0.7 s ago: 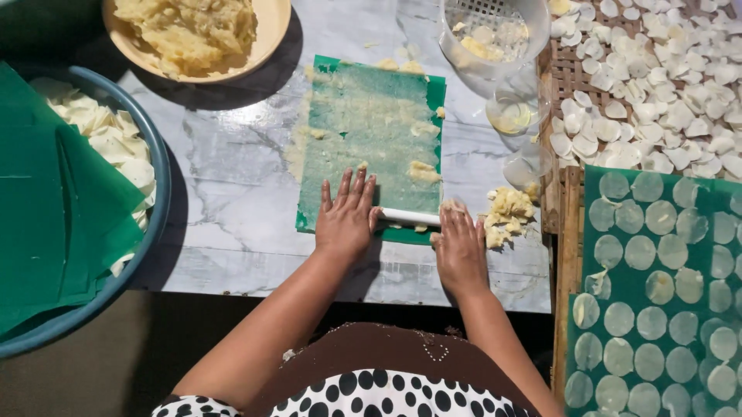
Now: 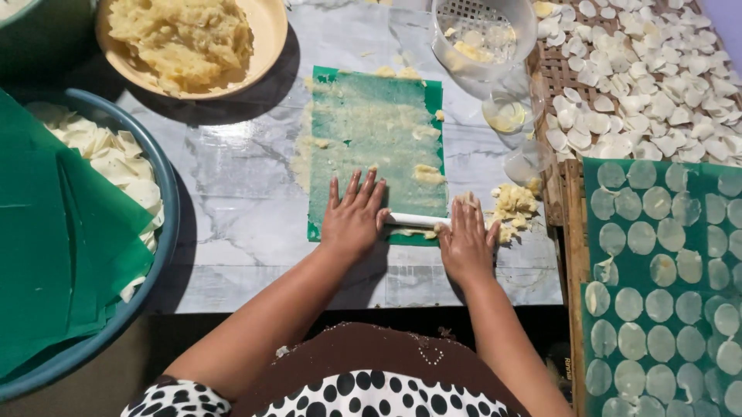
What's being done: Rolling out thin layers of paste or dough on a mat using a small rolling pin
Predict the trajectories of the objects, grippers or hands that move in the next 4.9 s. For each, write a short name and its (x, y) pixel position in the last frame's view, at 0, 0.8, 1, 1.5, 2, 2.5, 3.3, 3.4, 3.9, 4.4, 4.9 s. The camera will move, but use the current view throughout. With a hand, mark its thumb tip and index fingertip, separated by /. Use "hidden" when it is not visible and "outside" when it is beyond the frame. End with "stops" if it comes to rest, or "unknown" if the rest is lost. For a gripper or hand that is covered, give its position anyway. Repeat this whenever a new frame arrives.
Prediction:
small white rolling pin: (403, 219) (409, 226) (409, 236) (410, 223) (409, 215) (409, 209) (405, 214) (405, 221) (390, 214) (392, 242) (408, 191)
left hand: (389, 211)/(384, 182) (383, 225)/(385, 194) (378, 235)/(384, 225) (377, 223)/(385, 213) (378, 217)/(388, 204) (395, 197)/(385, 164) (383, 205)/(373, 174) (376, 222)/(370, 188) (356, 207)/(344, 175) (368, 243)/(358, 208) (397, 188)/(387, 158)
right hand: (439, 228)/(455, 203) (459, 247)/(450, 224) (448, 257)/(445, 238) (455, 240)/(447, 221) (455, 233)/(445, 208) (441, 217)/(447, 188) (438, 222)/(443, 195) (438, 239)/(441, 206) (427, 223)/(427, 198) (427, 252)/(424, 226) (441, 211)/(448, 176)

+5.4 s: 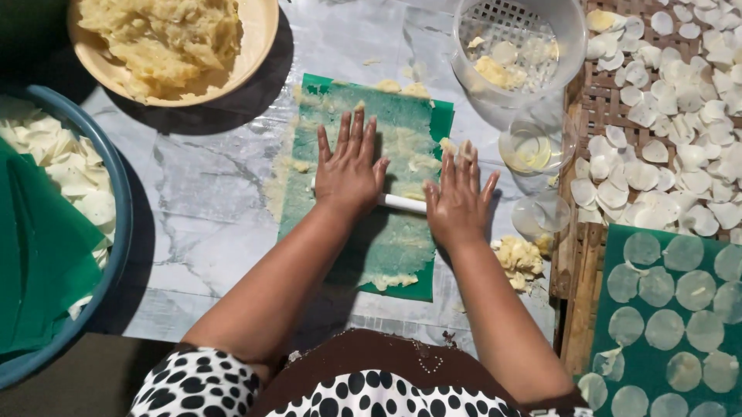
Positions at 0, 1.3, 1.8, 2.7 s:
small white rolling pin: (394, 202) (382, 278) (398, 270) (401, 229)
left hand: (391, 158)/(372, 119) (358, 268)/(354, 226) (376, 256)/(369, 219) (382, 223)/(384, 184)
right hand: (426, 183)/(447, 153) (420, 297)/(429, 264) (441, 289)/(440, 269) (424, 244)/(447, 211)

